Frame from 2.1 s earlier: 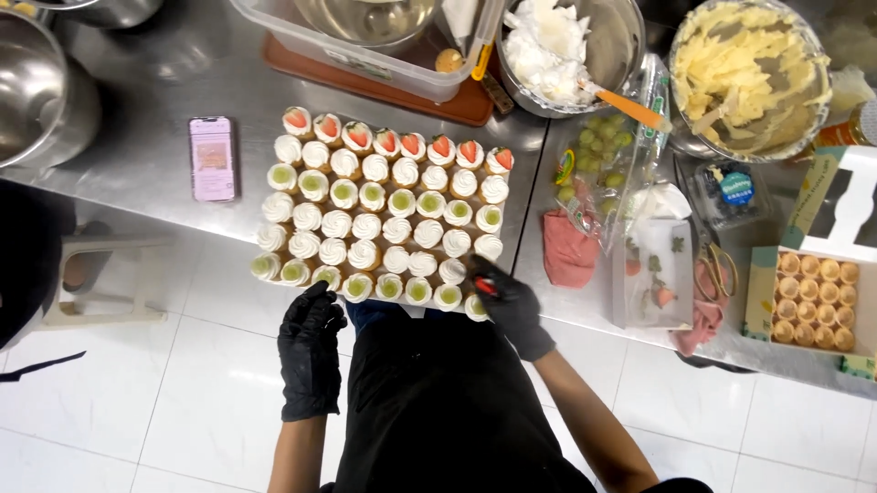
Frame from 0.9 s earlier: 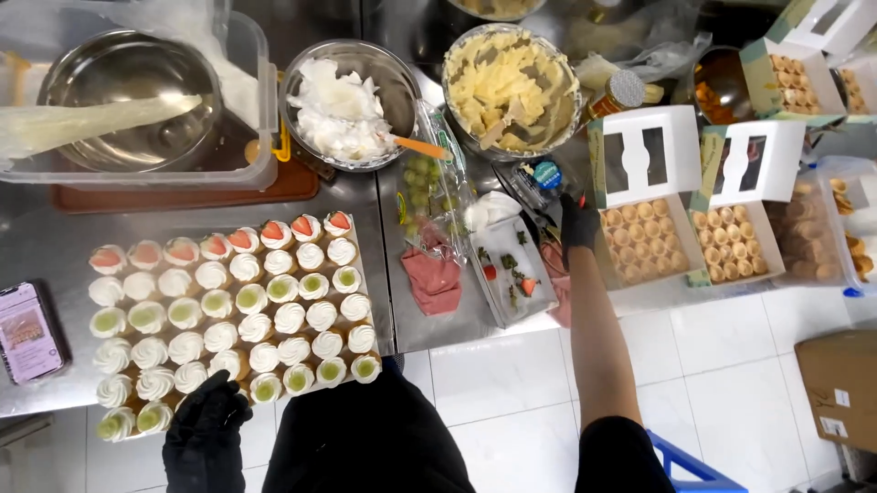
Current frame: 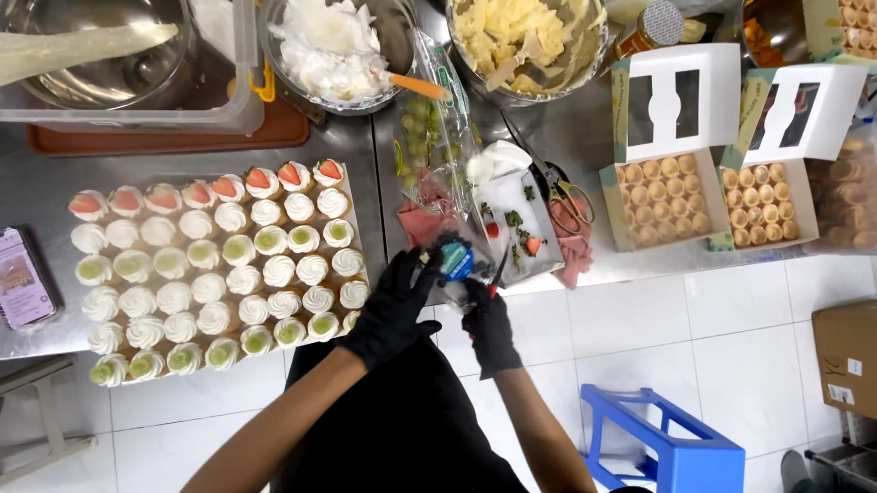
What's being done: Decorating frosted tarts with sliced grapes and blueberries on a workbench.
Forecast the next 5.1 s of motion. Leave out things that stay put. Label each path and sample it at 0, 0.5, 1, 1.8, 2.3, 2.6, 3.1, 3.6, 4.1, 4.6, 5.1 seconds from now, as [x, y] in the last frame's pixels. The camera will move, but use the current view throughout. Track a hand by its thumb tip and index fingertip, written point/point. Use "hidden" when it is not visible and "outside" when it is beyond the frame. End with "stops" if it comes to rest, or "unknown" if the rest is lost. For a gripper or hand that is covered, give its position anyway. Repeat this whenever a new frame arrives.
red-handled paring knife: [495, 283] [468, 303] [480, 297] [484, 272] [476, 272] [480, 279] [484, 289] [462, 224] [430, 181] [443, 191] [441, 196]
clear plastic blueberry box: [454, 267] [440, 294] [429, 285] [432, 266] [429, 266] [429, 269] [430, 268] [428, 267] [431, 267] [440, 267] [445, 266]
left hand: [432, 322]/[436, 261] [442, 294]/[473, 285] [436, 273]/[468, 273] [410, 255]/[433, 198] [423, 189]/[428, 172] [429, 250]/[428, 241] [433, 242]/[417, 229] [426, 279]/[430, 252] [446, 265]/[442, 244] [440, 256]/[440, 234] [446, 262]/[441, 233]
right hand: [475, 285]/[471, 284] [446, 311]/[450, 316] [458, 289]/[462, 284] [467, 272]/[473, 260] [463, 278]/[470, 274] [458, 283]/[465, 283] [460, 294]/[472, 284] [443, 227]/[455, 213] [421, 189]/[432, 183] [432, 199]/[447, 171] [437, 206]/[450, 198]

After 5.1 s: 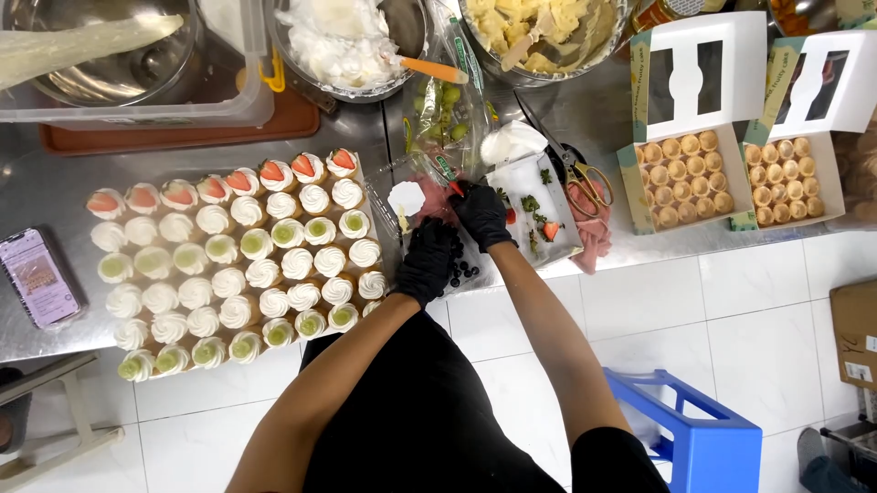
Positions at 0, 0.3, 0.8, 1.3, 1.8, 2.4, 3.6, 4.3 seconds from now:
red-handled paring knife: [451, 183] [488, 145] [444, 174] [416, 189] [425, 150] [432, 308] [301, 370] [181, 437]
clear plastic blueberry box: [452, 255] [445, 255] [454, 256] [442, 257] [426, 250] stops
pink cloth: [436, 197] [470, 168] [421, 191] [416, 188] [409, 165] [402, 171] stops
plastic bag of green grapes: [447, 116] [465, 95] [448, 108] stops
left hand: [453, 251]/[449, 221] [454, 249]/[450, 223] [454, 247]/[454, 225] [475, 296]/[468, 274] [465, 325]/[457, 312] [403, 307]/[398, 287] [253, 390]/[260, 375] [92, 336]/[89, 323]
right hand: [446, 193]/[460, 185] [479, 152]/[491, 141] [443, 178]/[447, 162] [407, 197]/[426, 175] [405, 162]/[423, 150] [440, 310]/[436, 287] [318, 387]/[300, 344] [197, 449]/[186, 417]

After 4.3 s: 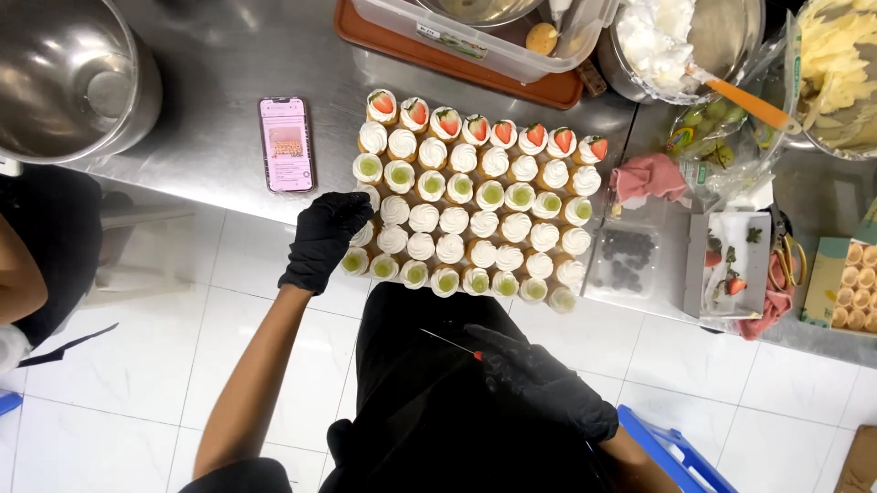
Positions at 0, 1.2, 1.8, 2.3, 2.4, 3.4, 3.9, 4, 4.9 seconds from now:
red-handled paring knife: [469, 351] [485, 352] [575, 381] [681, 393] [709, 383] [542, 342] [495, 347] [492, 349] [511, 353]
blueberry: hidden [367, 193] [362, 211] stops
blueberry: hidden hidden hidden hidden hidden [522, 306] [471, 269] [462, 262] [395, 213]
left hand: [367, 215]/[365, 202] [369, 196]/[363, 178] [601, 262]/[600, 261] [634, 290]/[657, 275] [647, 302]/[659, 283] [505, 306]/[513, 274] [393, 222]/[393, 202] [390, 223]/[390, 209] [391, 212]/[387, 198]
right hand: [493, 370]/[468, 334] [514, 380]/[504, 351] [602, 413]/[580, 385] [702, 411]/[655, 381] [733, 406]/[675, 368] [547, 369]/[532, 324] [514, 367]/[492, 336] [512, 367]/[490, 338] [528, 372]/[508, 347]

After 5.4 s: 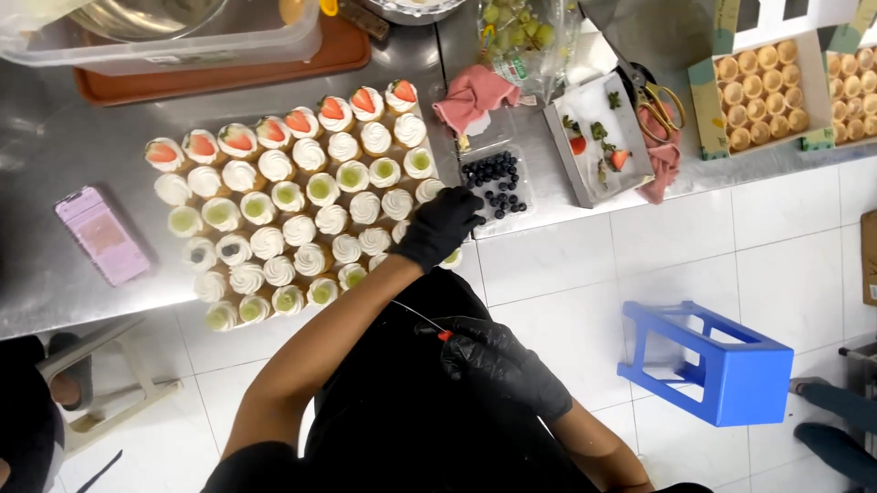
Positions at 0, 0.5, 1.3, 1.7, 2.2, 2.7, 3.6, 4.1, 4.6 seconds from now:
red-handled paring knife: [436, 329] [559, 277] [433, 283] [393, 300] [349, 329] [356, 330] [433, 339] [508, 316] [565, 275]
blueberry: hidden hidden [394, 252] [339, 279] hidden hidden [272, 248] stops
left hand: [472, 217]/[474, 206] [506, 220]/[513, 191] [385, 276]/[374, 233] [315, 292]/[316, 252] [252, 266]/[239, 225] [271, 246]/[270, 233] [460, 221]/[459, 207] [518, 213]/[508, 199] [524, 230]/[528, 201]
right hand: [459, 346]/[437, 342] [550, 307]/[542, 273] [434, 287]/[427, 260] [408, 303]/[395, 273] [360, 344]/[345, 309] [373, 341]/[359, 320] [454, 338]/[444, 324] [529, 326]/[514, 321] [565, 287]/[551, 263]

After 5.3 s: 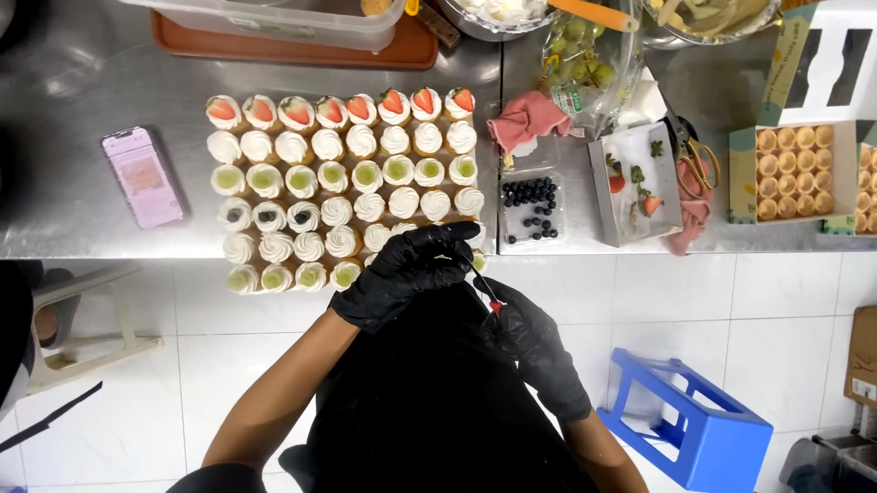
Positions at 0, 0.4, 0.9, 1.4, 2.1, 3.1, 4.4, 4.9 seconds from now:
red-handled paring knife: [491, 297] [455, 300] [413, 310] [422, 309] [483, 325] [570, 296] [615, 312] [564, 285]
blueberry: [463, 255] [409, 262] hidden hidden [347, 215] stops
left hand: [461, 274]/[467, 232] [415, 286]/[426, 234] [324, 214]/[318, 193] [342, 204]/[338, 193] [439, 215]/[443, 203] [556, 245]/[558, 225] [536, 222]/[536, 209] [535, 242]/[540, 222]
right hand: [498, 316]/[491, 285] [467, 323]/[457, 289] [422, 315]/[412, 301] [439, 312]/[428, 311] [504, 333]/[487, 329] [577, 305]/[557, 294] [623, 320]/[597, 309] [564, 292]/[558, 282]

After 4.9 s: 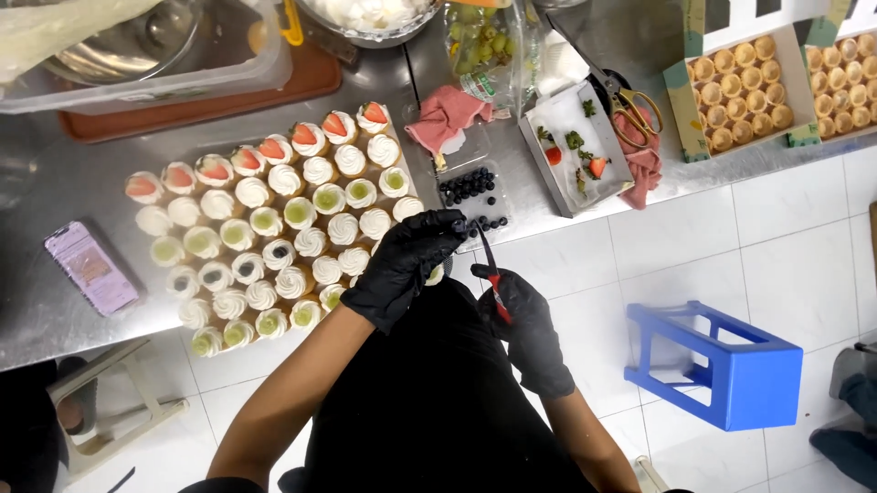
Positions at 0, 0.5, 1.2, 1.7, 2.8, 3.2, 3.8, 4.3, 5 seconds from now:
red-handled paring knife: [493, 274] [428, 285] [383, 303] [368, 323] [396, 322] [410, 320] [453, 325] [489, 320] [436, 299]
blueberry: [462, 226] [378, 240] hidden hidden hidden hidden [305, 258] stops
left hand: [450, 239]/[454, 217] [386, 263]/[379, 225] [343, 305]/[338, 231] [311, 300]/[292, 219] [319, 234]/[313, 213] [312, 224]/[309, 204] [436, 196]/[432, 179] [471, 212]/[468, 203] [368, 288]/[386, 269]
right hand: [492, 282]/[490, 271] [434, 292]/[433, 281] [390, 339]/[380, 312] [385, 328]/[377, 329] [414, 326]/[406, 332] [419, 331]/[424, 319] [458, 341]/[460, 323] [506, 329]/[497, 319] [443, 311]/[429, 301]

